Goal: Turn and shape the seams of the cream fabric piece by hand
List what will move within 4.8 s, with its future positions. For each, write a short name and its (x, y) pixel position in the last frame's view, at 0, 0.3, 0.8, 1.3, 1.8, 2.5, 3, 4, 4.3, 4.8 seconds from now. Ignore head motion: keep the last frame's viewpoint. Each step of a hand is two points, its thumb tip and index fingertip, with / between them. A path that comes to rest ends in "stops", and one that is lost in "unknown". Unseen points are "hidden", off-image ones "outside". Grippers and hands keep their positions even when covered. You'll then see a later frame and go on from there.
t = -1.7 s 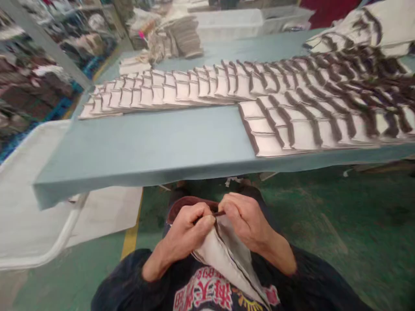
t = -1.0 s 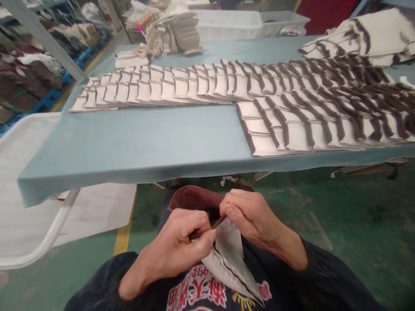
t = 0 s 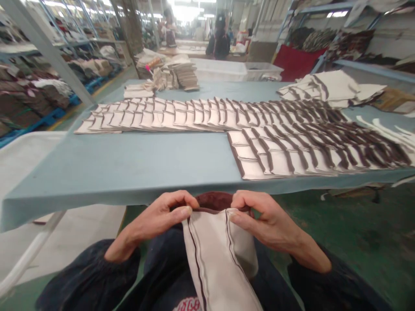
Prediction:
cream fabric piece with brown trim: (217, 255) (225, 256) (225, 255) (225, 257) (221, 265) (218, 266) (216, 270) (215, 274) (216, 271) (219, 273)
left hand: (195, 208)/(195, 212) (224, 230)/(219, 219) (239, 227)/(217, 229) (230, 224)/(215, 235) (225, 225)/(214, 239) (214, 222)/(211, 233) (221, 231)/(209, 240) (216, 221)/(202, 236) stops
right hand: (228, 211)/(240, 222) (227, 213)/(241, 222) (224, 216)/(236, 224) (221, 234)/(231, 227) (225, 231)/(234, 234) (216, 217)/(234, 230) (213, 226)/(233, 235) (208, 238)/(222, 241) (209, 237)/(221, 241) (212, 240)/(222, 242)

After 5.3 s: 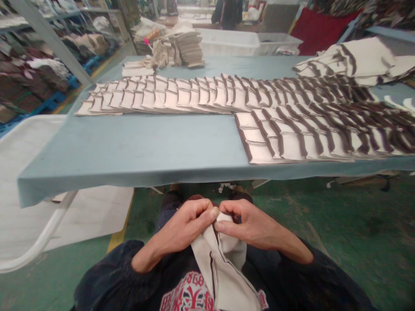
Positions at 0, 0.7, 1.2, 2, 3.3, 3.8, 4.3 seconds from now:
cream fabric piece with brown trim: (221, 260) (220, 257) (221, 255) (220, 252) stops
left hand: (222, 209)/(204, 225) (217, 210)/(202, 224) (216, 205)/(203, 218) (213, 204)/(200, 219) (214, 207)/(201, 219) (207, 201)/(203, 221) (211, 208)/(202, 222)
right hand: (215, 225)/(226, 228) (210, 224)/(220, 222) (210, 218)/(220, 219) (210, 212)/(217, 219) (211, 214)/(220, 221) stops

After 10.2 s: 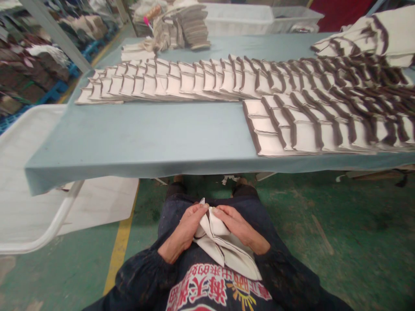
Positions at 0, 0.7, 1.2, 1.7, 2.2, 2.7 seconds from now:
left hand: (211, 205)/(210, 214) (212, 205)/(210, 214) (211, 205)/(210, 214) (212, 205)/(210, 215) (213, 204)/(208, 216) (211, 194)/(209, 216)
right hand: (210, 208)/(213, 219) (212, 209)/(213, 219) (211, 209)/(213, 218) (211, 209)/(213, 218) (212, 208)/(216, 220) (217, 207)/(225, 212)

